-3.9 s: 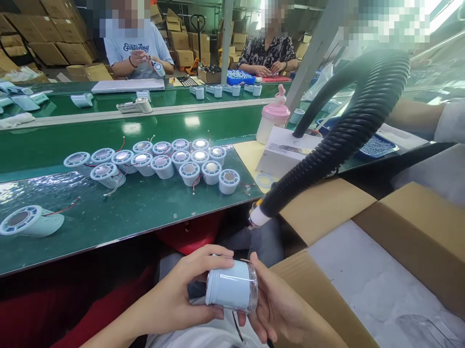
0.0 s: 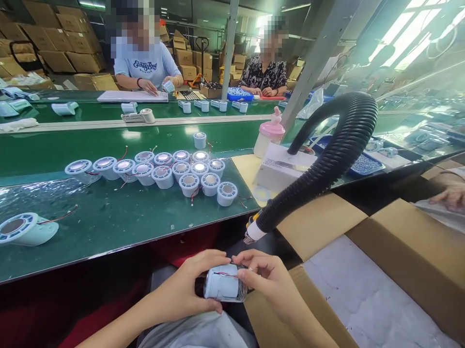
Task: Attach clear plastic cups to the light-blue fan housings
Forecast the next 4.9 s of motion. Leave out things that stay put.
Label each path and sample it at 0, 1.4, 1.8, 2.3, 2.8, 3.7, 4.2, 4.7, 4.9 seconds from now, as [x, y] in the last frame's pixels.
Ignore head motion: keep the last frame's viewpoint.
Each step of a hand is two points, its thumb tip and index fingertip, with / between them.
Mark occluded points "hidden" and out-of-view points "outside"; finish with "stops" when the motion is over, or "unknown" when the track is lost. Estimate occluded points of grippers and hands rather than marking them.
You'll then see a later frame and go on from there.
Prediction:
light-blue fan housing: [222, 282] [245, 252] [243, 242] [247, 263] [242, 275] [247, 290] [248, 297] [252, 302] [251, 305]
clear plastic cup: [233, 284] [249, 262] [245, 252] [252, 268] [256, 278] [244, 293] [245, 300] [249, 305] [248, 308]
left hand: [224, 316]/[232, 263] [245, 257]/[244, 232] [240, 243]/[237, 224] [231, 272]/[235, 252] [220, 292]/[245, 275] [227, 326]/[235, 260] [226, 332]/[243, 273] [225, 337]/[243, 275] [224, 338]/[243, 277]
right hand: [236, 269]/[251, 288] [256, 271]/[252, 252] [252, 258]/[247, 241] [261, 258]/[251, 251] [266, 266]/[253, 258] [244, 325]/[247, 281] [251, 330]/[250, 282] [266, 303]/[253, 287] [267, 293]/[255, 293]

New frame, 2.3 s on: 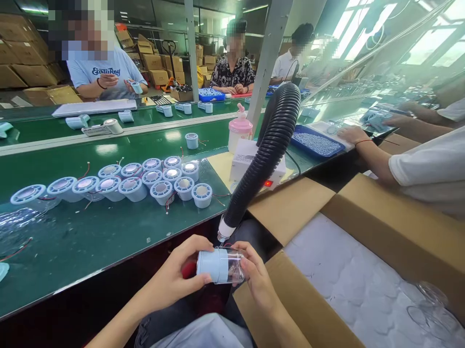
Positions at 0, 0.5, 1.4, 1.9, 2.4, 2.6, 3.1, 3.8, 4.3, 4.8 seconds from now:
light-blue fan housing: [213, 266] [208, 279] [214, 294] [217, 301] [219, 305] [219, 308] [221, 309] [215, 303] [219, 305] [220, 304]
clear plastic cup: [232, 267] [235, 276] [223, 295] [225, 302] [227, 307] [227, 309] [229, 310] [223, 304] [226, 306] [227, 304]
left hand: [210, 277]/[213, 255] [202, 299]/[223, 277] [208, 334]/[215, 263] [207, 341]/[220, 275] [208, 345]/[221, 277] [206, 347]/[221, 279] outside/[217, 282] [210, 332]/[215, 272] [210, 341]/[218, 270] [203, 323]/[204, 259]
right hand: [239, 256]/[231, 251] [242, 262]/[234, 257] [226, 327]/[225, 282] [231, 331]/[229, 283] [239, 301]/[232, 287] [239, 290]/[235, 292] [234, 266]/[223, 302] [237, 345]/[227, 276] [232, 338]/[224, 289] [246, 340]/[233, 257]

